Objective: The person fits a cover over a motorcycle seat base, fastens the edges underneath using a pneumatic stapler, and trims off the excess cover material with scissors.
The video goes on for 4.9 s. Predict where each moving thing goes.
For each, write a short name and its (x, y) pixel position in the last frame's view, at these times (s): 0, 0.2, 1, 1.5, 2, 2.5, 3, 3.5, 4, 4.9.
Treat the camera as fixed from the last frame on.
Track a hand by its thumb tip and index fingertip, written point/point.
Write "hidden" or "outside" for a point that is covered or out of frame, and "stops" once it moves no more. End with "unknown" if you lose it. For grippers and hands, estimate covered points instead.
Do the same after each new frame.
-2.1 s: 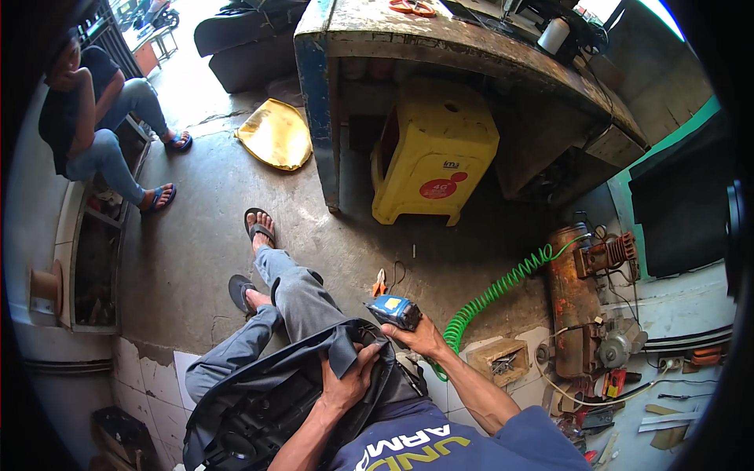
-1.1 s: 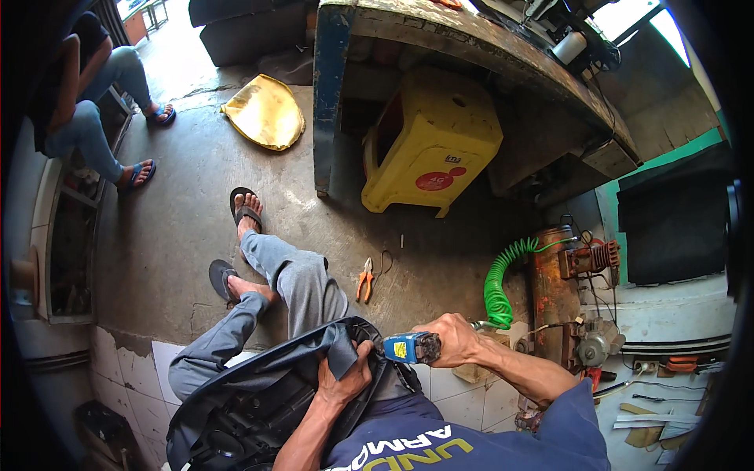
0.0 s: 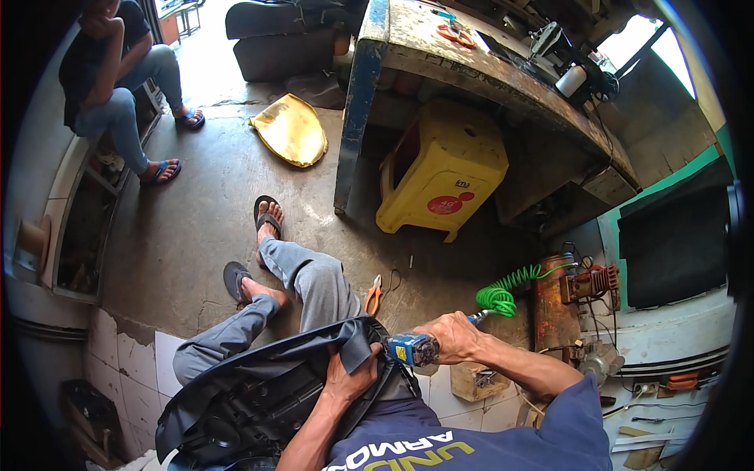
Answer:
motorcycle seat with black printed cover: (269, 403) (269, 401) (283, 395) (296, 368) (282, 354) (299, 349) (295, 357) (290, 356) (293, 360) (202, 270)
blue pneumatic stapler: (416, 349) (410, 347) (419, 353) (431, 371) (431, 371) (431, 371) (431, 371) hidden hidden hidden
left hand: (373, 358)/(381, 348) (375, 358)/(380, 348) (127, 412)/(125, 406) (109, 433)/(109, 412) (100, 420)/(111, 417) (218, 399)/(196, 384) (162, 436)/(181, 421) (174, 445)/(184, 426) outside/(199, 454) (173, 377)/(196, 347)
right hand: (423, 352)/(418, 340) (418, 350)/(413, 337) (413, 365)/(417, 353) (455, 271)/(411, 263) (477, 249)/(420, 232) (257, 395)/(248, 360) (408, 252)/(402, 244) (429, 219)/(394, 225) (405, 213)/(394, 223) (209, 147)/(242, 99)

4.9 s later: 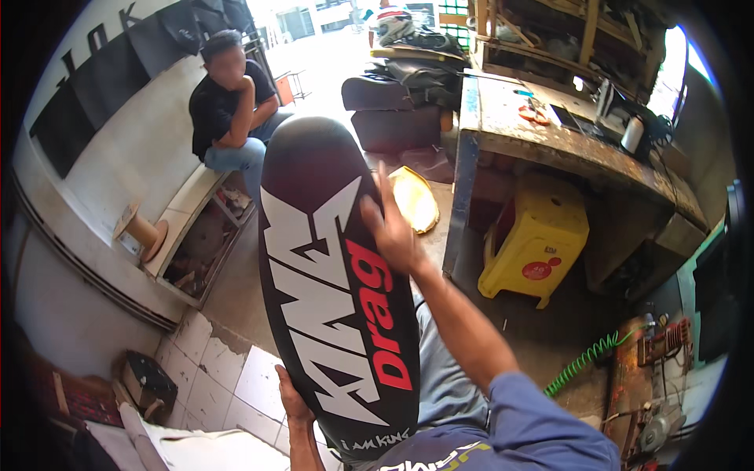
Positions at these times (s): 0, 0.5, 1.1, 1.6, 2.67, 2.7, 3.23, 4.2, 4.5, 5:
motorcycle seat with black printed cover: (338, 288) (357, 332) (368, 340) (368, 338) (361, 340) (361, 339) (363, 339) stops
left hand: (277, 367)/(305, 353) (290, 353)/(318, 342) (301, 330)/(326, 330) (301, 328)/(324, 327) (322, 343)/(328, 342) (321, 344)/(328, 342) (309, 342)/(322, 344) unknown
right hand: (365, 204)/(381, 174) (403, 312)/(395, 319) (420, 313)/(402, 323) stops

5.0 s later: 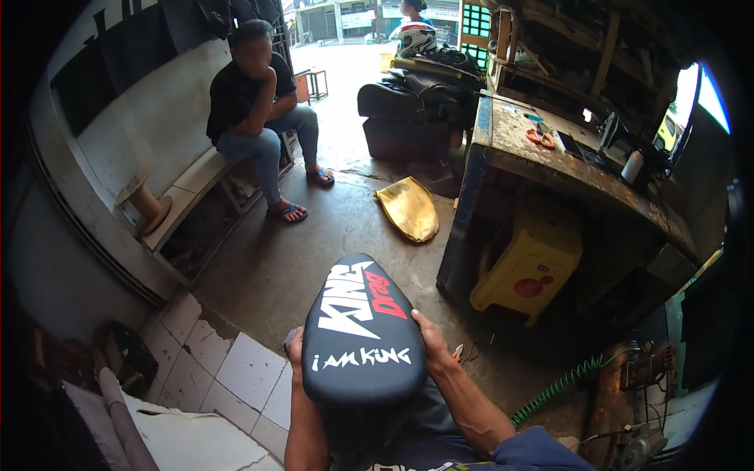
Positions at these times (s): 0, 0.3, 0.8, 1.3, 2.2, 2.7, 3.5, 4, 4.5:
motorcycle seat with black printed cover: (363, 333) (364, 334) (363, 334) (338, 337) (421, 337) (383, 336) (376, 382) (371, 389) (365, 394)
orange-handled scissors: (540, 137) (540, 137) (540, 137) (540, 137) (540, 137) (541, 144) (478, 402) (481, 401) (479, 409)
right hand: (414, 311)/(400, 318) (415, 312)/(400, 319) (413, 312)/(400, 319) (384, 391)/(354, 351) (550, 200)/(549, 192) (538, 148)/(544, 149) (471, 409)/(466, 415) (484, 408)/(466, 417) (482, 412)/(466, 424)

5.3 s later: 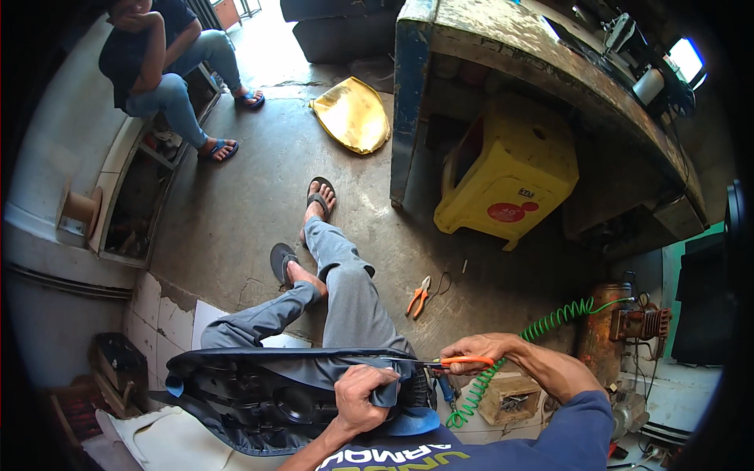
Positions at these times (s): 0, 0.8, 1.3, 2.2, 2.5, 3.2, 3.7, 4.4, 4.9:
motorcycle seat with black printed cover: (297, 396) (277, 391) (259, 384) (252, 381) (254, 373) (280, 368) (241, 395) (256, 381) (251, 387)
orange-handled scissors: (448, 361) (425, 349) (402, 355) (307, 342) (312, 336) (268, 341) (278, 330) (275, 331) (258, 336)
left hand: (392, 385)/(393, 381) (368, 397)/(382, 392) (326, 413)/(342, 420) (350, 428)/(372, 439) (383, 421)/(407, 423) (457, 439)/(464, 439) (240, 382)/(233, 369) (239, 343)/(247, 345) (244, 355)/(254, 359)
right hand: (445, 373)/(450, 376) (423, 366)/(438, 358) (397, 375)/(413, 358) (296, 362)/(312, 342) (302, 355)/(320, 339) (259, 365)/(287, 333) (266, 350)/(300, 329) (270, 355)/(299, 331) (250, 365)/(292, 326)

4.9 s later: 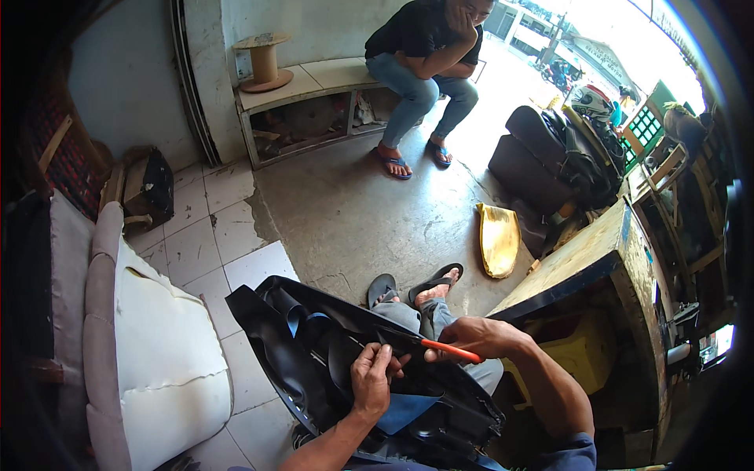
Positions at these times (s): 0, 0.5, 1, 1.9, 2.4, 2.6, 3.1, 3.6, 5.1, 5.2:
motorcycle seat with black printed cover: (359, 371) (362, 373) (358, 369) (448, 356) (410, 381) (407, 382) (407, 384) (402, 383) (425, 408) (424, 409)
orange-handled scissors: (434, 345) (372, 321) (385, 312) (522, 393) (478, 452) (458, 458) (448, 454) (449, 444) outside outside
left hand: (385, 345)/(392, 354) (404, 357)/(409, 364) (317, 396)/(313, 391) (476, 309)/(488, 295) (446, 419)/(470, 405) (450, 400)/(463, 401) (456, 400)/(465, 402) (453, 404)/(461, 405) (444, 470)/(451, 466) (443, 470)/(450, 466)
right hand: (425, 361)/(449, 355) (359, 331)/(394, 332) (371, 319)/(398, 315) (535, 390)/(507, 383) (486, 452)/(461, 452) (469, 455)/(440, 457) (463, 448)/(426, 455) (463, 438)/(434, 443) (469, 468)/outside (471, 468)/outside

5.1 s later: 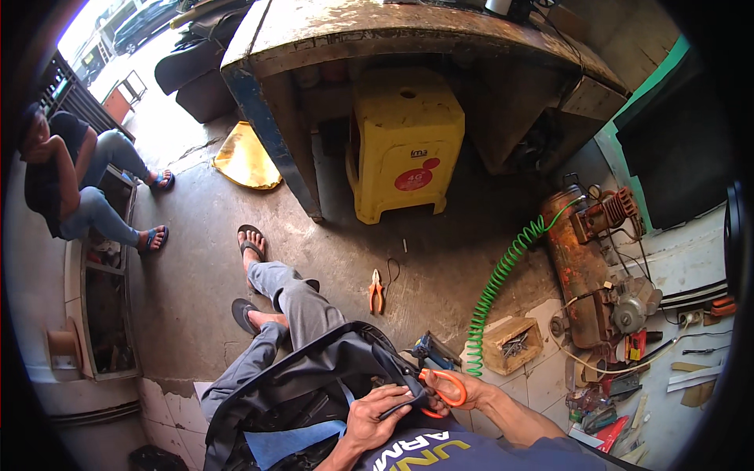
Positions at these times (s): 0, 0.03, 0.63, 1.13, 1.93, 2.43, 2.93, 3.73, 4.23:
motorcycle seat with black printed cover: (309, 403) (310, 404) (323, 406) (312, 408) (306, 421) (299, 426) (297, 426) (282, 433) (266, 433)
orange-handled scissors: (431, 386) (432, 386) (436, 369) (433, 355) (422, 347) (428, 340) (410, 330) (371, 345) (333, 358)
left hand: (406, 406)/(409, 395) (406, 407)/(409, 396) (422, 417)/(425, 404) (412, 395)/(393, 364) (366, 391)/(379, 370) (371, 394)/(376, 373) (376, 392)/(378, 376) (324, 416)/(338, 412) (323, 437)/(350, 440)
right hand: (431, 371)/(428, 393) (433, 370)/(430, 392) (435, 363)/(433, 382) (430, 361)/(438, 367) (420, 357)/(422, 358) (428, 347)/(435, 347) (417, 346)/(416, 331) (376, 362)/(381, 346) (335, 378)/(343, 358)

